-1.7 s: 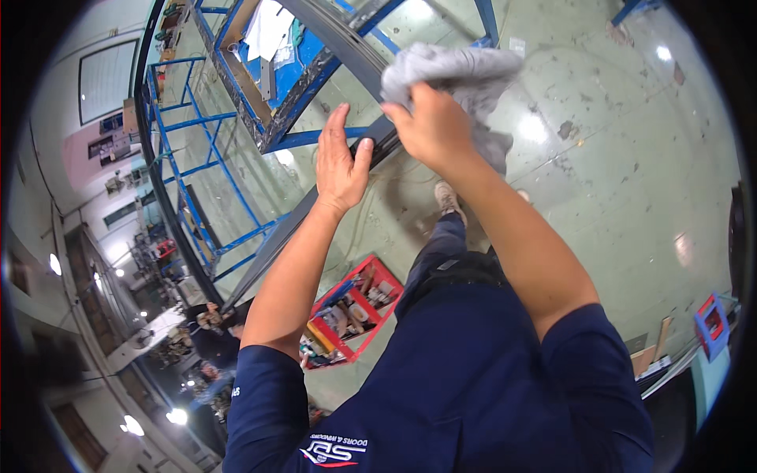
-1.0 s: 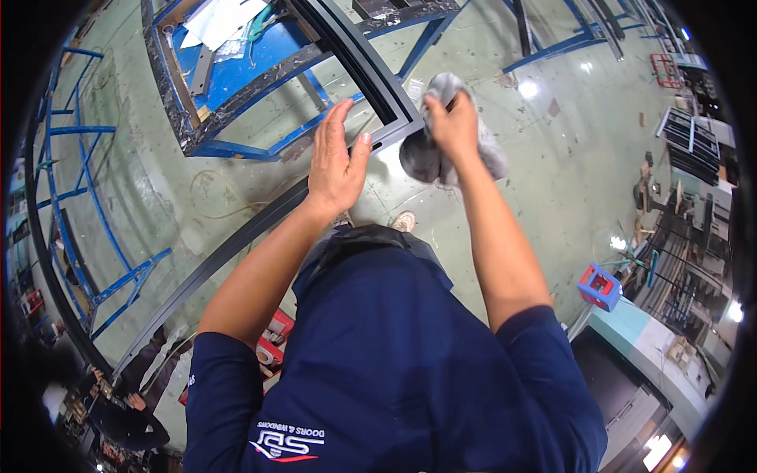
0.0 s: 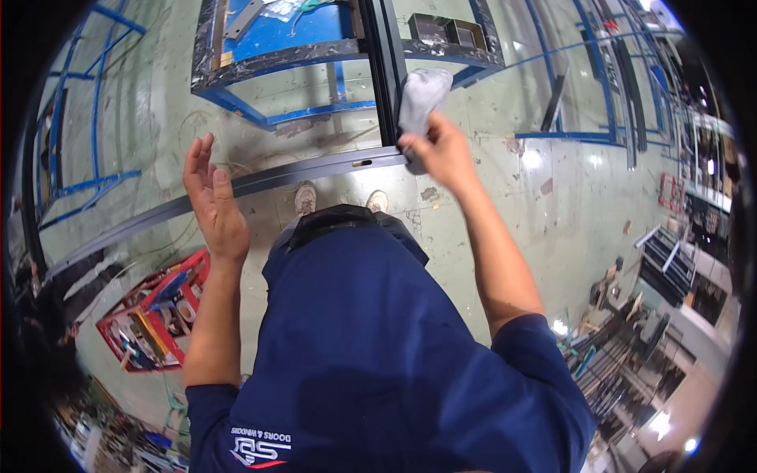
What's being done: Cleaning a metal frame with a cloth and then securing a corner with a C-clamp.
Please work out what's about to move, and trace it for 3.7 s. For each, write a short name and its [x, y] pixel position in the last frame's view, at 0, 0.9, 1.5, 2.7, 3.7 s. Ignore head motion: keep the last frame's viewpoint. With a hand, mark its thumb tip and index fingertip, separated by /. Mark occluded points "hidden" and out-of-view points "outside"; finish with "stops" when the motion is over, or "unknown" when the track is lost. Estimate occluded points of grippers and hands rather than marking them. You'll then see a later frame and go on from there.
grey cleaning cloth: [421, 106] [462, 200] [396, 156] [464, 183] [353, 160]
left hand: [221, 169]/[199, 139] [229, 249]/[194, 230] [207, 285]/[187, 267] [223, 289]/[204, 276] [205, 307]/[187, 299]
right hand: [404, 136]/[424, 133] [482, 179]/[486, 175] [389, 154]/[397, 150] [504, 147]/[505, 142] [370, 166]/[357, 142]

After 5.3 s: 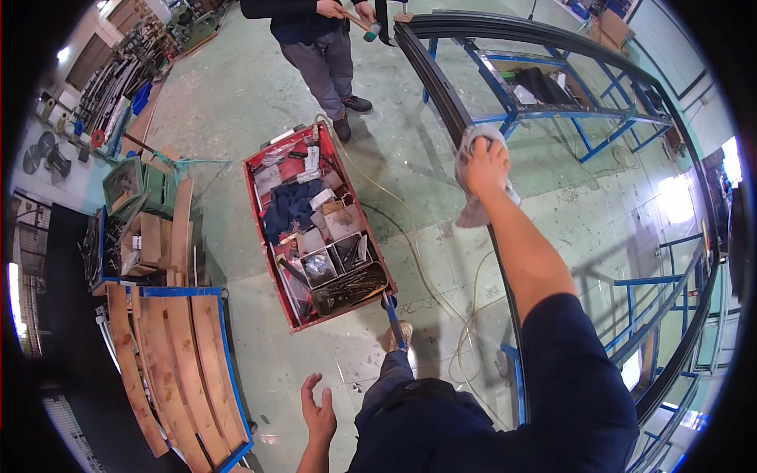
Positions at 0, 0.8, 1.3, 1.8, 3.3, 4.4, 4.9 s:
grey cleaning cloth: [478, 171] [535, 418] [532, 466] [530, 465] outside outside outside
left hand: [325, 391]/[312, 377] [442, 371]/[442, 347] [469, 418]/[473, 398] [468, 428]/[471, 409] [483, 403]/[494, 381] [443, 415]/[454, 396] [498, 442]/[506, 440]
right hand: [470, 156]/[479, 145] [526, 421]/[542, 415] [523, 472]/[540, 468] [523, 468]/[539, 464] outside outside outside

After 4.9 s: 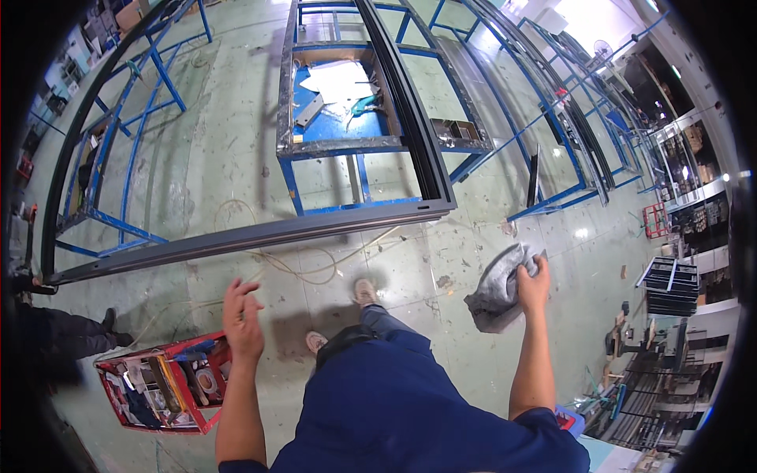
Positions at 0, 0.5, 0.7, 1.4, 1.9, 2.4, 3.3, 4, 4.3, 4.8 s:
grey cleaning cloth: [502, 290] [430, 173] [414, 128] [397, 90] [443, 194] [524, 246] [505, 158] [512, 160] [498, 149] [444, 146]
left hand: [250, 300]/[250, 291] [351, 209]/[339, 193] [353, 210]/[337, 193] [354, 213]/[337, 202] [344, 206]/[334, 192] [346, 341]/[330, 338] [426, 208]/[402, 204] [423, 212]/[405, 220] [398, 262]/[394, 265] [419, 354]/[412, 359]
right hand: [522, 268]/[533, 258] [414, 151]/[416, 136] [401, 102]/[403, 90] [381, 56]/[383, 48] [429, 175]/[426, 161] [526, 223]/[526, 212] [508, 156]/[508, 145] [518, 148]/[518, 141] [502, 130]/[500, 120] [448, 138]/[440, 126]

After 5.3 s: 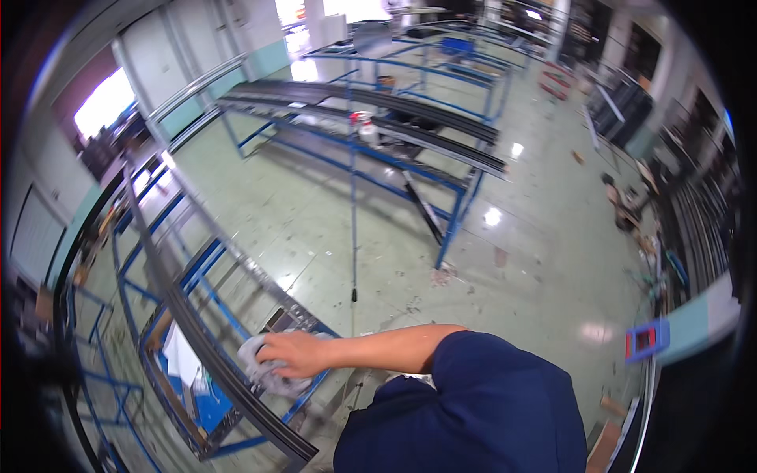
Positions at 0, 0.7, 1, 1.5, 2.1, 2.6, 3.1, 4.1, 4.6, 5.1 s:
grey cleaning cloth: [270, 364] [434, 343] [290, 385] [293, 414] [328, 401] [348, 380] [281, 434] [470, 311] [442, 286] [383, 280]
left hand: outside [240, 460]/[228, 463] [247, 469]/[230, 471] [250, 465]/[243, 466] [251, 471]/[242, 469] [278, 467]/[265, 464] [271, 461]/[268, 457] outside [489, 462]/[497, 460] [431, 428]/[428, 435]
right hand: [280, 374]/[262, 361] [435, 345]/[439, 327] [300, 406]/[285, 391] [291, 431]/[277, 426] [333, 423]/[320, 422] [341, 368]/[347, 349] [279, 432]/[277, 422] [461, 305]/[457, 300] [431, 277]/[426, 268] [367, 266]/[361, 260]

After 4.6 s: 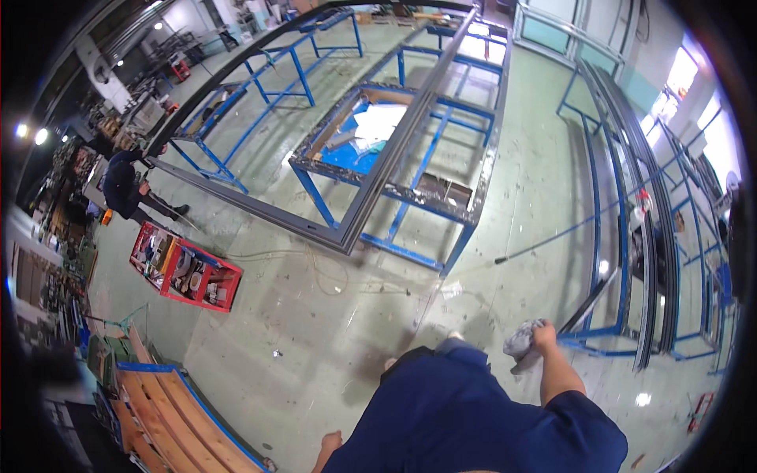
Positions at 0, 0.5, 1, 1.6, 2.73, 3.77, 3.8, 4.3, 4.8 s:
grey cleaning cloth: [524, 343] [522, 281] [478, 241] [314, 219] [163, 239] [154, 253] [157, 255] [150, 258] [150, 258]
left hand: [339, 426]/[339, 433] [384, 364]/[374, 363] [375, 403]/[369, 407] [293, 412]/[292, 415] [251, 432]/[258, 433] [136, 346]/[139, 348] [138, 345]/[142, 347] [160, 349]/[163, 349] [159, 357]/[163, 358]
right hand: [534, 328]/[540, 320] [533, 258]/[535, 251] [482, 216]/[481, 207] [296, 181]/[302, 168] [144, 224]/[148, 217] [140, 247]/[142, 238] [142, 249]/[143, 239] [180, 278]/[180, 269] [185, 276]/[183, 263]

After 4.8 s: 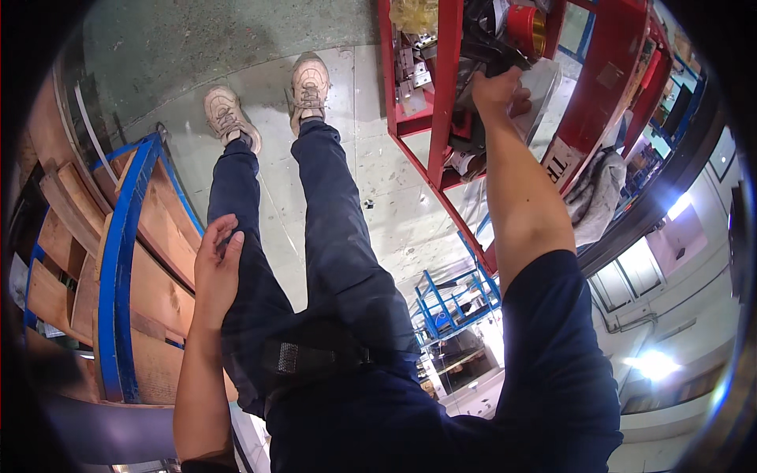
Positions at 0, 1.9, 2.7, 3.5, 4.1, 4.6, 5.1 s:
small grey shim plates: [617, 133] [617, 133] [617, 133] [606, 98] [565, 27] [579, 98] [544, 91]
right hand: [479, 77]/[512, 73] [593, 452]/[649, 428] unknown

